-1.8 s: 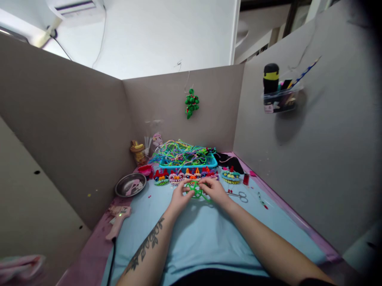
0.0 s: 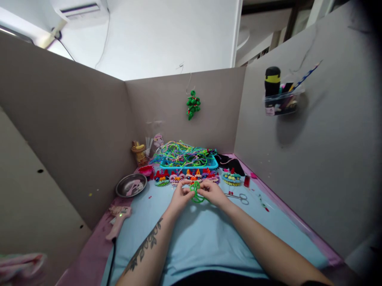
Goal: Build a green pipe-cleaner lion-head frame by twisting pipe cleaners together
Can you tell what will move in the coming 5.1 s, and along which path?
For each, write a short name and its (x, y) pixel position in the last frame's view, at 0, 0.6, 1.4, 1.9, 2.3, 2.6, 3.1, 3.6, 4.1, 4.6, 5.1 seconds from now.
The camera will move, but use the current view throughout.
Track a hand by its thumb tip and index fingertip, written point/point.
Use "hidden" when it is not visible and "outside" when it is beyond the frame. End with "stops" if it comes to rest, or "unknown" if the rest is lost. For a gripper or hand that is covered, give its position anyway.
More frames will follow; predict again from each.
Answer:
green pipe-cleaner frame: (196, 191) (196, 190) (194, 191) (190, 186) (184, 185) (187, 184) (193, 186) (193, 187) (193, 193) (194, 193) (196, 195)
left hand: (195, 192)/(190, 184) (198, 195)/(191, 186) (198, 194)/(192, 183) (189, 185)/(184, 179) (182, 182)/(178, 178) (186, 184)/(180, 179) (191, 188)/(186, 182) (192, 188)/(186, 182) (193, 194)/(190, 185) (194, 192)/(188, 186) (197, 197)/(193, 190)
right hand: (198, 190)/(200, 194) (198, 190)/(199, 194) (195, 189)/(197, 192) (197, 193)/(196, 190) (195, 205)/(193, 209) (211, 187)/(203, 202) (198, 189)/(195, 190) (198, 193)/(191, 192) (196, 192)/(199, 189) (198, 192)/(198, 193) (198, 194)/(198, 190)

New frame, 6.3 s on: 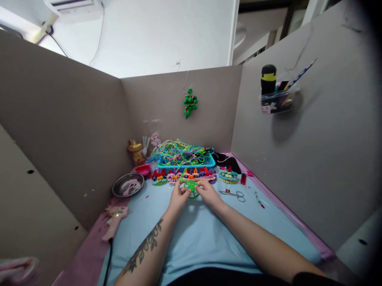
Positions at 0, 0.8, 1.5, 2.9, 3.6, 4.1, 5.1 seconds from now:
green pipe-cleaner frame: (191, 188) (193, 189) (203, 209) (190, 185) (186, 184) (192, 189) (190, 191)
left hand: (193, 189)/(187, 182) (194, 192)/(188, 186) (199, 206)/(197, 198) (188, 187)/(181, 183) (185, 184)/(177, 182) (193, 191)/(187, 185) (191, 189)/(186, 184)
right hand: (195, 186)/(195, 189) (207, 175)/(205, 176) (199, 188)/(197, 187) (196, 191)/(195, 187) (198, 204)/(194, 208) (198, 189)/(194, 189) (199, 186)/(193, 182)

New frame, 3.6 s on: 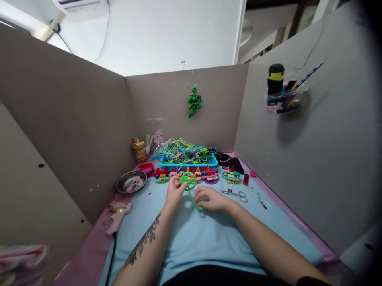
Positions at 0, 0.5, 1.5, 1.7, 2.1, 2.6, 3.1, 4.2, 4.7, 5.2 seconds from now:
green pipe-cleaner frame: (189, 182) (194, 188) (193, 189) (193, 190) (192, 190) (186, 185) (182, 185) (192, 188) stops
left hand: (187, 182)/(180, 180) (195, 189)/(189, 184) (193, 187)/(189, 183) (194, 188)/(189, 183) (192, 187)/(188, 182) (186, 182)/(181, 179) (183, 181)/(178, 178) (191, 186)/(188, 180) (192, 186)/(188, 180) (195, 188)/(190, 182)
right hand: (200, 202)/(196, 206) (200, 187)/(196, 188) (201, 185)/(195, 181) (200, 186)/(195, 183) (199, 187)/(195, 186) (192, 195)/(192, 197) (203, 201)/(195, 209) (201, 187)/(195, 183) (196, 187)/(194, 185) (198, 185)/(195, 185)

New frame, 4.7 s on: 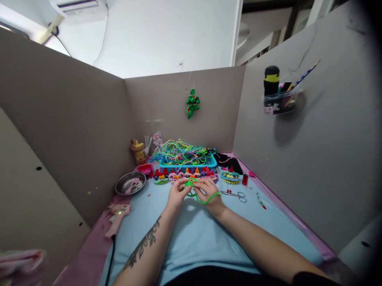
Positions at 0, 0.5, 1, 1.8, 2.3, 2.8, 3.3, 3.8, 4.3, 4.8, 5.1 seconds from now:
green pipe-cleaner frame: (192, 188) (192, 187) (192, 188) (188, 185) (187, 182) (185, 183) (188, 182) stops
left hand: (191, 187)/(187, 182) (193, 189)/(189, 183) (191, 189)/(192, 185) (187, 184)/(182, 181) stops
right hand: (195, 188)/(193, 186) (197, 186)/(194, 186) (197, 187)/(196, 190) (191, 199)/(186, 198) (191, 200)/(184, 200) (191, 203)/(185, 206) (190, 190)/(188, 189) (191, 190)/(190, 190) (192, 193)/(192, 196) (196, 191)/(194, 194) (195, 191)/(196, 196)

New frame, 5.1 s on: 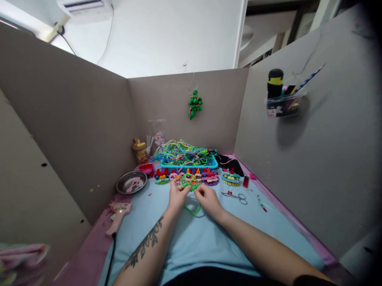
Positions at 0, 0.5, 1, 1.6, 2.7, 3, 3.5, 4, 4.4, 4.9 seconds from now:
left hand: (192, 186)/(181, 179) (190, 185)/(182, 180) (190, 185)/(183, 178) (191, 190)/(186, 177) (195, 197)/(192, 180) (187, 187)/(183, 174) (188, 186)/(183, 180) (192, 191)/(183, 181) (197, 193)/(185, 174) (195, 194)/(185, 173)
right hand: (197, 192)/(197, 196) (197, 191)/(192, 189) (194, 193)/(188, 189) (195, 192)/(195, 195) (196, 193)/(194, 192) (198, 188)/(198, 192) (199, 184)/(200, 189) stops

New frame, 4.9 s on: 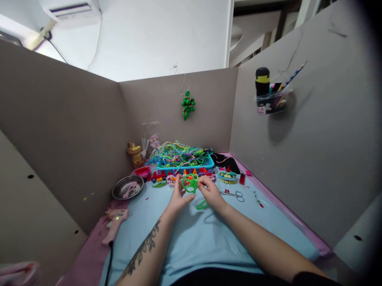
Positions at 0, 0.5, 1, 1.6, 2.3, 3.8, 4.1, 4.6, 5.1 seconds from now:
green pipe-cleaner frame: (190, 184) (188, 189) (191, 189) (191, 190) (176, 182) (190, 191) (192, 191) (189, 188) (189, 186)
left hand: (193, 195)/(181, 174) (181, 184)/(178, 179) (190, 190)/(188, 181) (193, 192)/(190, 186) (178, 182)/(174, 179) (190, 192)/(187, 186) (192, 193)/(189, 187) (187, 187)/(183, 182) (189, 189)/(185, 183)
right hand: (198, 183)/(198, 187) (195, 190)/(196, 194) (196, 187)/(197, 191) (197, 189)/(197, 191) (199, 181)/(197, 185) (198, 187)/(199, 184) (195, 192)/(197, 191) (194, 192)/(193, 180) (190, 200)/(187, 202)

